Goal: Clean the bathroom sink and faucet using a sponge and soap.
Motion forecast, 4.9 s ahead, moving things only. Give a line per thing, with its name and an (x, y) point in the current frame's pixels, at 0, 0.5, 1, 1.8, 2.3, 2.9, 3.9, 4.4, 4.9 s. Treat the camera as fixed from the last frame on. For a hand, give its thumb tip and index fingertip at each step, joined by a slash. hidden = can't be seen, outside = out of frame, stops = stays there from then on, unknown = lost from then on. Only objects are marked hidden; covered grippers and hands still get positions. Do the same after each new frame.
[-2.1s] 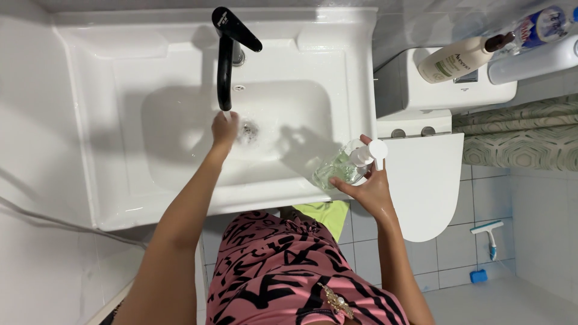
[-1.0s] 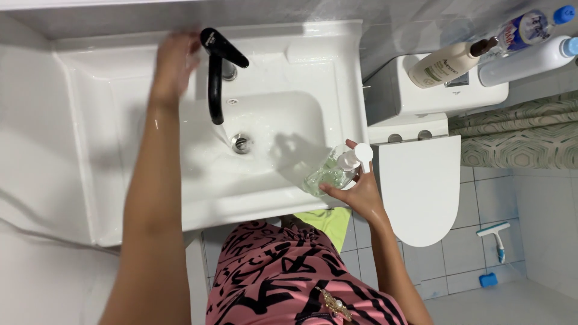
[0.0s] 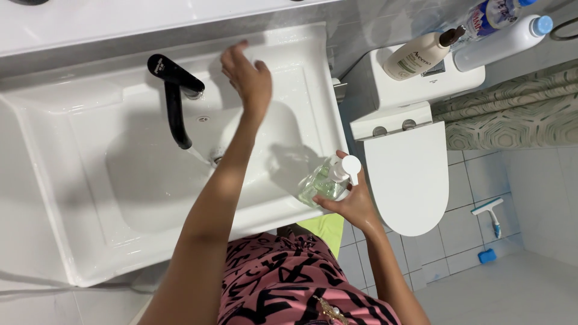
clear pump bottle of green soap: (325, 181) (328, 186) (309, 179) (314, 183) (317, 184) (317, 180) (313, 178) (309, 178) (297, 180)
left hand: (265, 60)/(261, 48) (278, 57)/(295, 41) (198, 141)/(203, 147) (299, 95)/(310, 72) (217, 138)/(213, 125) (249, 74)/(255, 73) (184, 129)/(190, 121) (152, 70)/(166, 66) (173, 143)/(179, 149)
right hand: (315, 200)/(339, 152) (319, 207)/(344, 159) (302, 203)/(320, 151) (313, 204)/(328, 153) (316, 207)/(324, 156) (310, 207)/(318, 155) (302, 204)/(311, 152) (297, 206)/(304, 153) (283, 210)/(286, 158)

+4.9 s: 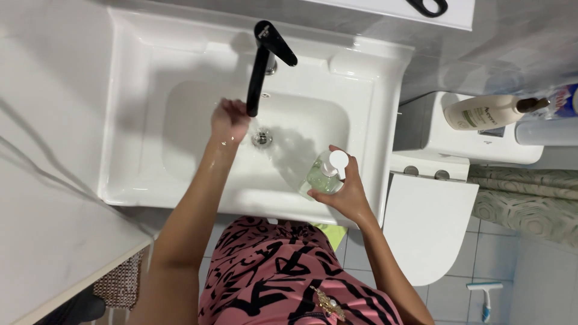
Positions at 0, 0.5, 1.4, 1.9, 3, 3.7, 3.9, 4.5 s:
clear pump bottle of green soap: (325, 174) (310, 176) (255, 152) (255, 124) (178, 62) stops
left hand: (227, 95)/(231, 103) (250, 88)/(256, 96) (251, 85)/(258, 86) (242, 104)/(234, 97) (245, 96)/(242, 94) (275, 66)/(284, 69) (256, 86)/(263, 92) (298, 98)/(299, 99)
right hand: (309, 193)/(331, 147) (297, 194)/(320, 149) (248, 144)/(257, 114) (270, 110)/(261, 105) (297, 54)/(287, 76) (319, 50)/(315, 60) (310, 49)/(304, 45) (368, 126)/(367, 119)

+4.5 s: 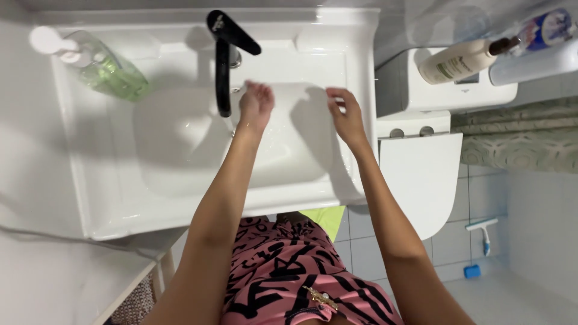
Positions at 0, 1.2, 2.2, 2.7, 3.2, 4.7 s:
left hand: (253, 83)/(255, 85) (337, 123)/(347, 126) (354, 158)/(360, 164) (340, 206)/(349, 187) (240, 106)/(241, 115) (222, 174)/(226, 183)
right hand: (328, 99)/(326, 91) (380, 167)/(379, 154) (379, 183)/(378, 172) (379, 183)/(377, 168) (277, 174)/(274, 160) (248, 161)/(238, 159)

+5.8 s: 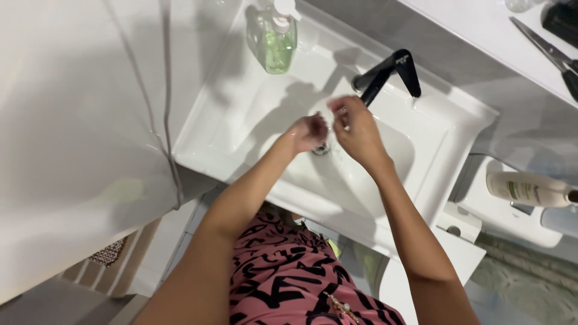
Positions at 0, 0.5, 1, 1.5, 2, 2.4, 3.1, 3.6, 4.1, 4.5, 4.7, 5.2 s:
clear pump bottle of green soap: (279, 42) (281, 49) (311, 73) (320, 85) (283, 68) (265, 28) (277, 31) stops
left hand: (317, 116)/(319, 119) (247, 103)/(232, 75) (333, 107)/(334, 88) (294, 99)/(303, 100) (253, 116)/(242, 92) (281, 126)/(285, 105) (320, 102)/(319, 100) (330, 116)/(330, 119) (362, 119)/(367, 120) (369, 146)/(369, 153) (304, 118)/(306, 120) (420, 122)/(424, 124)
right hand: (335, 122)/(333, 106) (272, 78)/(286, 15) (288, 95)/(328, 40) (289, 108)/(333, 55) (255, 72)/(308, 49) (235, 48)/(300, 10) (330, 124)/(319, 126) (408, 112)/(398, 111) (394, 231)/(401, 211) (397, 243)/(402, 223) (394, 240)/(395, 227) (401, 245)/(401, 233)

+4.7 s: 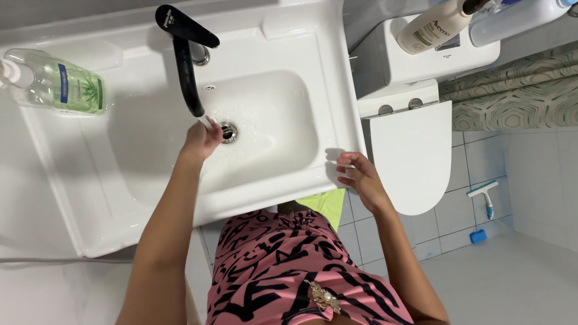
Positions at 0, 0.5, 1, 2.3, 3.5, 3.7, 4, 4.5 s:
left hand: (208, 118)/(210, 119) (305, 35)/(312, 33) (333, 179)/(337, 166) (322, 55)/(336, 62) (217, 101)/(218, 107) (214, 142)/(216, 147) (209, 132)/(208, 139) (227, 98)/(230, 94)
right hand: (349, 169)/(343, 157) (354, 172)/(348, 159) (365, 171)/(362, 158) (324, 161)/(310, 133) (244, 102)/(235, 101) (200, 103)/(196, 115) (221, 120)/(243, 131) (311, 93)/(306, 91)

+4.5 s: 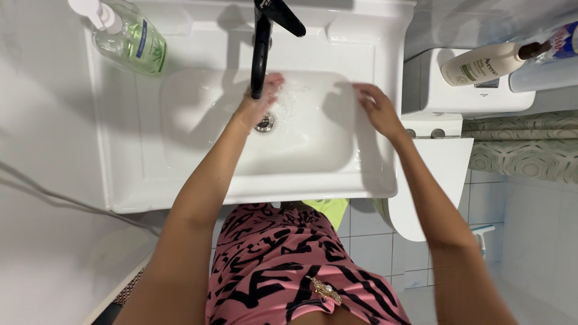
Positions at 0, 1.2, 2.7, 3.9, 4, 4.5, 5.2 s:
left hand: (274, 86)/(278, 83) (242, 86)/(244, 92) (246, 85)/(247, 89) (264, 71)/(259, 83) (271, 67)/(264, 82) (280, 64)/(270, 81) (285, 68)/(284, 78)
right hand: (359, 100)/(352, 96) (296, 128)/(291, 120) (317, 137)/(311, 127) (318, 134)/(314, 126) stops

